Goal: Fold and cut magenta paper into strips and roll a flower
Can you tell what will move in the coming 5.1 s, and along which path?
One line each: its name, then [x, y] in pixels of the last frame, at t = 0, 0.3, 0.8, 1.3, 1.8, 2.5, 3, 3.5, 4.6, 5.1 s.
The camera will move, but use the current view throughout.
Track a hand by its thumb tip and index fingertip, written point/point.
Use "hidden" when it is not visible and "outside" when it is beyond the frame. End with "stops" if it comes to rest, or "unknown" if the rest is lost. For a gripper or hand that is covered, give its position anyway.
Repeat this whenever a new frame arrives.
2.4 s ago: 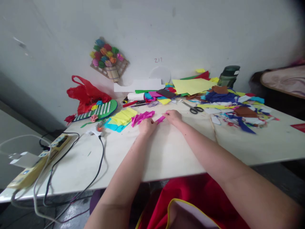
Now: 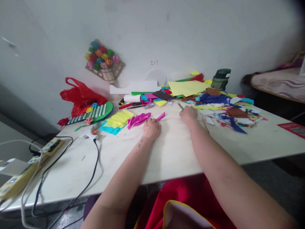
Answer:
black-handled scissors: [182, 107] [180, 109] [177, 110] [161, 118] [160, 123] stops
folded magenta paper strip: [161, 117] [160, 117] [160, 117] [159, 118] [155, 121] [155, 121] [155, 121] [155, 121] [155, 121] hidden
magenta paper strip: [136, 120] [136, 120] [136, 120] [136, 120] [139, 118] [145, 120] [153, 120] [154, 121] [134, 118] [128, 119]
left hand: [160, 124]/[159, 124] [160, 125]/[160, 124] [162, 125]/[160, 123] [163, 125]/[160, 123] [140, 121]/[138, 118] [143, 119]/[142, 121] [152, 123]/[152, 124] [153, 122]/[152, 123] [134, 116]/[134, 118] [128, 116]/[128, 118]
right hand: [183, 112]/[185, 110] [183, 114]/[184, 111] [178, 113]/[178, 110] [164, 121]/[164, 119] [159, 119]/[160, 118] [156, 118]/[156, 120] [154, 113]/[155, 119] [155, 122]/[155, 122] [157, 112]/[155, 110] [151, 123]/[149, 122]

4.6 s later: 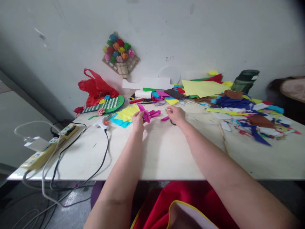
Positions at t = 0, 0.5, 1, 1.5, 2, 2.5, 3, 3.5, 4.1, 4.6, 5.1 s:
magenta paper strip: [144, 113] [139, 114] [140, 115] [147, 114] [149, 115] [149, 115] [149, 113] [151, 114] [153, 115] [155, 115] [156, 116]
magenta paper strip: [153, 114] [153, 114] [153, 114] [153, 114] [157, 114] [157, 114] [160, 114] [159, 113] [155, 116] stops
left hand: [145, 112]/[144, 113] [139, 111]/[138, 113] [139, 112]/[139, 113] [146, 111]/[149, 109] [149, 112]/[152, 111] [149, 112]/[152, 111] [149, 111]/[150, 111] [153, 112]/[152, 115] [154, 115]/[154, 116] [157, 116]/[157, 116] [157, 116]/[158, 116]
right hand: [167, 110]/[166, 108] [160, 121]/[158, 120] [157, 118]/[155, 113] [159, 115]/[156, 115] [159, 116]/[156, 110] [159, 115]/[158, 112] [160, 114]/[160, 115] [158, 113]/[158, 112] [155, 115]/[155, 114] [158, 115]/[157, 116] [159, 115]/[158, 115]

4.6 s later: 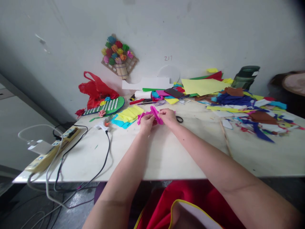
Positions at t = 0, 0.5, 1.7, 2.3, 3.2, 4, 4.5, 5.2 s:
right hand: [158, 115]/[157, 116] [159, 115]/[158, 115] [159, 117]/[158, 118] [158, 117]/[157, 118] [157, 117]/[155, 112] [157, 116]/[154, 111] [152, 118]/[155, 120] [152, 118]/[155, 121]

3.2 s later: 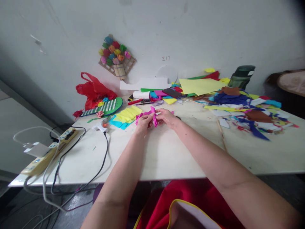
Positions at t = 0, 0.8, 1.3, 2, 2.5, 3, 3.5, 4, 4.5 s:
right hand: [155, 117]/[153, 113] [155, 116]/[152, 111] [150, 118]/[153, 120] [150, 119]/[153, 121] [151, 120]/[153, 122] [149, 119]/[152, 122] [151, 118]/[154, 122] stops

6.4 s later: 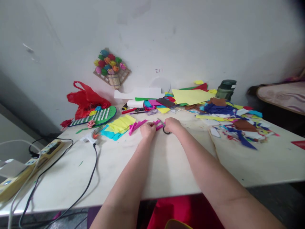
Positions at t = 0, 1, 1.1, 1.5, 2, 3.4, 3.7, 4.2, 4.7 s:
magenta paper piece: [140, 123] [140, 123] [140, 123] [140, 123] [140, 123] [142, 123] [141, 123] [159, 114] [161, 118]
left hand: [157, 125]/[156, 124] [159, 126]/[156, 125] [159, 126]/[156, 125] [159, 126]/[155, 124] [159, 126]/[156, 125] [138, 126]/[136, 124] [137, 126]/[137, 127] [153, 121]/[155, 121] [141, 122]/[142, 118]
right hand: [166, 129]/[166, 125] [165, 128]/[163, 127] [164, 128]/[163, 127] [163, 128]/[163, 126] [165, 129]/[163, 127] [166, 116]/[164, 115] [164, 119]/[161, 118] [155, 115]/[156, 118] [158, 119]/[157, 118]

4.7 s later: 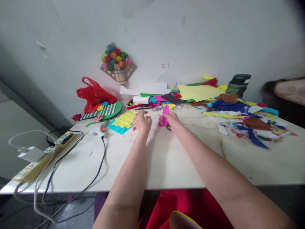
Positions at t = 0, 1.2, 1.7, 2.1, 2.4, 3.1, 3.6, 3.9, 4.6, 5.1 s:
magenta paper piece: [166, 114] [163, 117] [163, 117] [164, 116] [163, 115] [158, 117] [163, 117] [161, 120] stops
magenta paper piece: [135, 128] [147, 123] [151, 119] [158, 118] [159, 120] [156, 120] [155, 118] [159, 120] stops
left hand: [146, 117]/[147, 113] [147, 121]/[141, 125] [149, 119]/[147, 122] [157, 120]/[154, 121] [158, 119]/[156, 119] [157, 121]/[155, 120] [153, 117]/[152, 119] [157, 118]/[155, 120] stops
right hand: [163, 115]/[162, 114] [161, 119]/[161, 119] [161, 117]/[161, 117] [160, 116]/[161, 116] [160, 118]/[161, 118] [158, 115]/[160, 120] [161, 118]/[161, 117] [160, 119]/[158, 118] [160, 116]/[158, 119] [156, 118]/[157, 120]

